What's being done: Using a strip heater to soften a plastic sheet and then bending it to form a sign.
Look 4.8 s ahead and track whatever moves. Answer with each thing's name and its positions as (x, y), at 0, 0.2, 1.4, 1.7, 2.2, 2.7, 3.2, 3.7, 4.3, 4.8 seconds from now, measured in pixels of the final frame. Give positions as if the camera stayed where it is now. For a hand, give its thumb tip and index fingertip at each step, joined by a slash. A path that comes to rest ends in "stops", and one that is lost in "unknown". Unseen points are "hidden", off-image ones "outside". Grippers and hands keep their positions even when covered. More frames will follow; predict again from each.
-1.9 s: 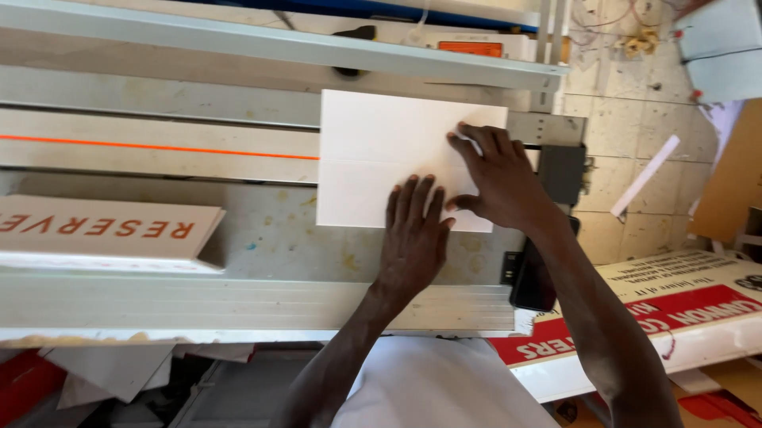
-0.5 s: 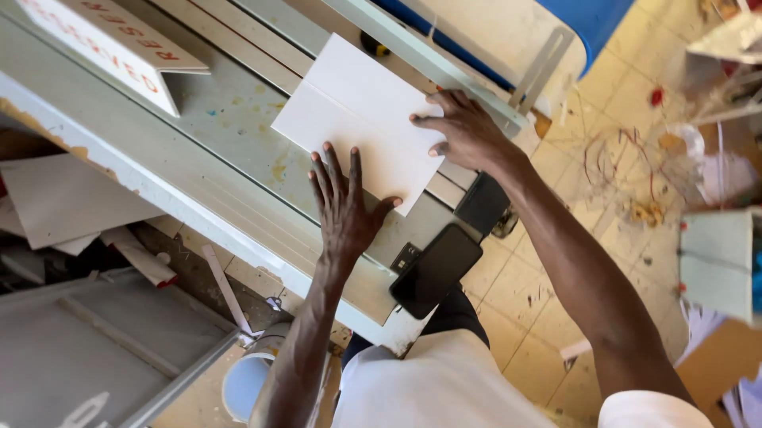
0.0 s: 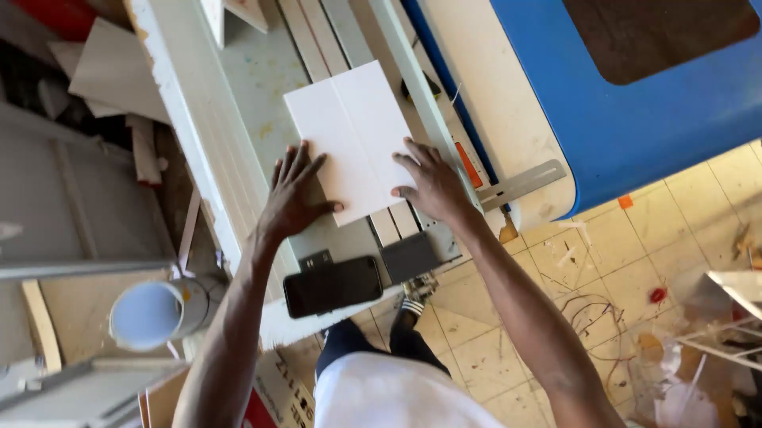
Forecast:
left hand: (344, 210)/(325, 154) (344, 212)/(324, 155) (352, 184)/(325, 157) (357, 208)/(333, 170) (380, 274)/(365, 232) (375, 257)/(358, 218) (381, 247)/(365, 209) (356, 152)/(340, 125) (358, 144)/(336, 116) (358, 145)/(323, 117)
right hand: (394, 191)/(394, 156) (394, 190)/(392, 157) (398, 182)/(398, 157) (460, 248)/(465, 229) (401, 315)/(435, 281) (453, 291)/(467, 277) (406, 307)/(431, 281) (368, 147)/(361, 117) (359, 144)/(360, 111) (358, 137)/(363, 104)

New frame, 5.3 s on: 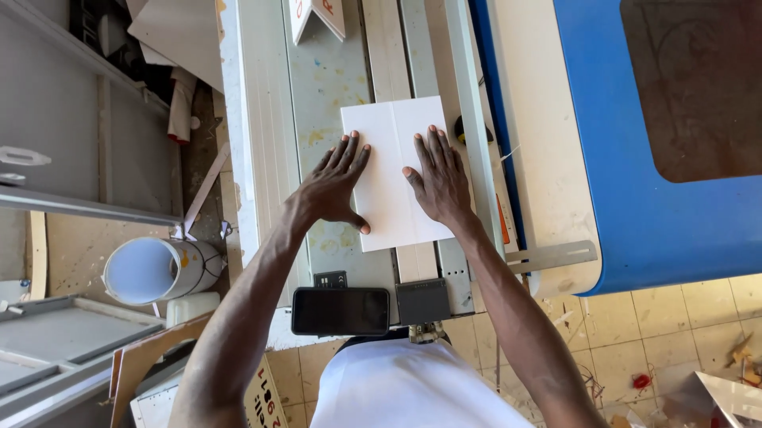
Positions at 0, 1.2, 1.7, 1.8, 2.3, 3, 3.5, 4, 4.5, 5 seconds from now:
white plastic sheet: (400, 172) (401, 172) (406, 175) (401, 176) (432, 168) (693, 208) (717, 218) (706, 211) stops
left hand: (376, 239)/(370, 147) (397, 197)/(370, 145) (387, 190)/(364, 147) (383, 188)/(362, 149) (395, 159)/(375, 125) (690, 182)/(670, 149) (714, 223)/(727, 184) (700, 224)/(680, 183) stops
right hand: (402, 167)/(415, 136) (408, 168)/(427, 134) (436, 165)/(443, 147) (438, 167)/(441, 149) (484, 175)/(491, 150) (710, 231)/(726, 217) (721, 231)/(726, 210) (702, 221)/(714, 190) (703, 221)/(711, 184) (709, 225)/(718, 186)

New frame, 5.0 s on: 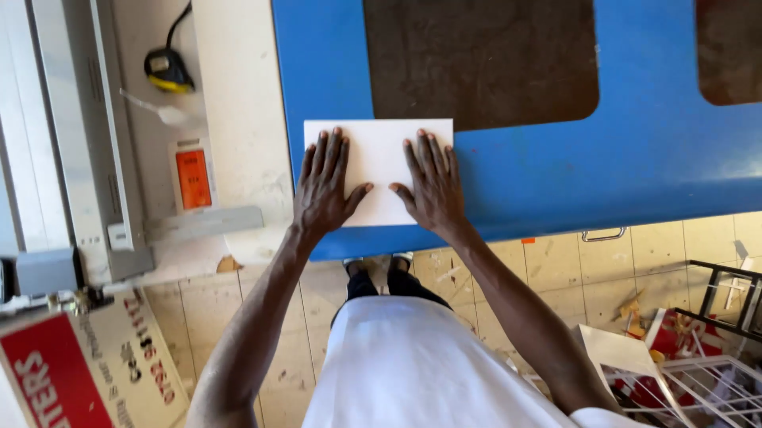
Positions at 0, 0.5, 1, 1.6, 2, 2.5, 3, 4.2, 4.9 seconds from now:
left hand: (374, 184)/(348, 139) (369, 210)/(344, 140) (368, 204)/(342, 140) (370, 200)/(343, 141) (394, 197)/(367, 145) (396, 198)/(365, 141) (375, 189)/(336, 132) (351, 176)/(334, 143) (352, 176)/(335, 143)
right hand: (387, 188)/(403, 142) (387, 191)/(403, 144) (387, 189)/(403, 143) (387, 187)/(404, 141) (384, 188)/(402, 142) (376, 182)/(399, 136) (377, 183)/(400, 138) (379, 179)/(398, 136) (438, 187)/(472, 154)

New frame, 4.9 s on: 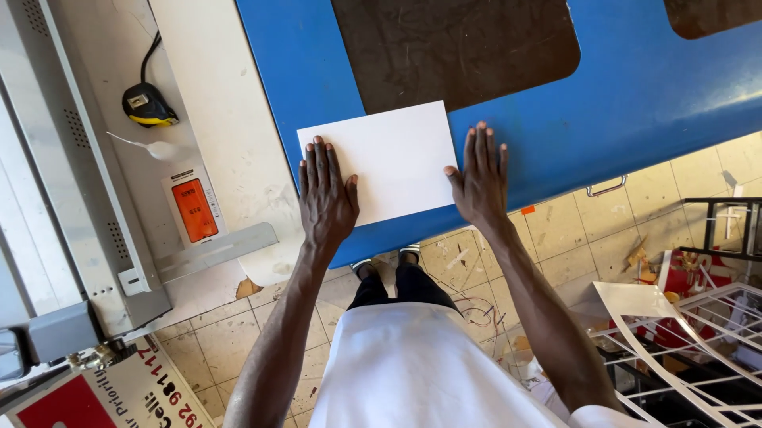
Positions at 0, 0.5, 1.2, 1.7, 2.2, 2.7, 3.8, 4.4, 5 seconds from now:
left hand: (354, 174)/(331, 144) (355, 175)/(330, 145) (354, 174)/(330, 144) (355, 174)/(331, 145) (353, 173)/(329, 144) (354, 175)/(330, 146) (353, 177)/(326, 145) (377, 234)/(362, 196) (359, 227)/(317, 199)
right hand: (442, 169)/(468, 130) (412, 178)/(433, 140) (387, 193)/(406, 150) (359, 211)/(372, 168) (379, 196)/(400, 158) (401, 159)/(425, 125) (471, 166)/(457, 172) (408, 241)/(359, 236) (397, 216)/(392, 193)

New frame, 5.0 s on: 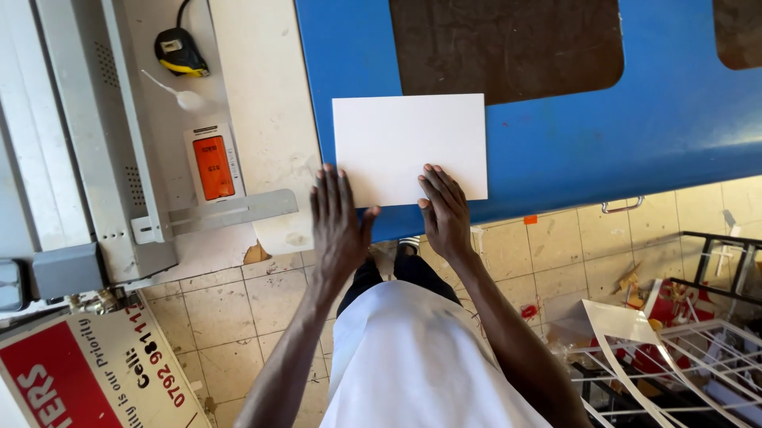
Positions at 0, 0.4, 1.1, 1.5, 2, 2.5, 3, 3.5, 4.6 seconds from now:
left hand: (381, 206)/(343, 171) (406, 159)/(376, 109) (406, 156)/(378, 108) (408, 157)/(377, 109) (408, 160)/(377, 113) (437, 176)/(422, 136) (383, 156)/(356, 124) (375, 154)/(349, 123) (393, 159)/(359, 115)
right hand: (420, 200)/(418, 176) (416, 149)/(440, 108) (400, 145)/(425, 102) (402, 145)/(425, 103) (420, 145)/(445, 104) (437, 143)/(447, 112) (396, 156)/(405, 124) (478, 154)/(504, 129) (430, 145)/(451, 105)

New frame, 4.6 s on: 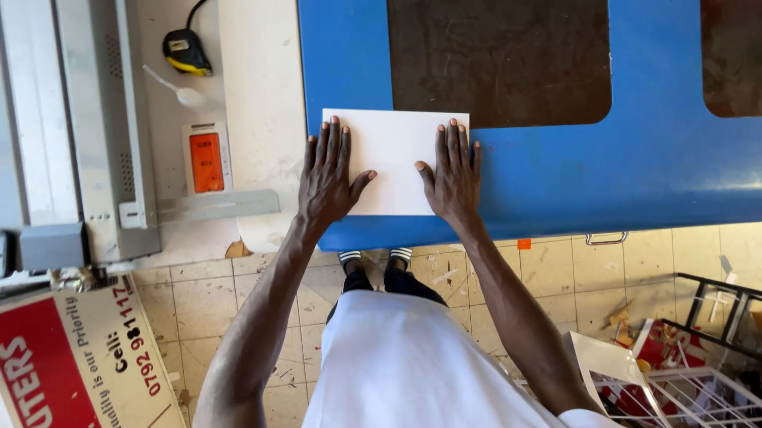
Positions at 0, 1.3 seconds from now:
left hand: (377, 172)/(349, 127) (333, 192)/(323, 161)
right hand: (414, 163)/(439, 126) (407, 178)/(425, 139)

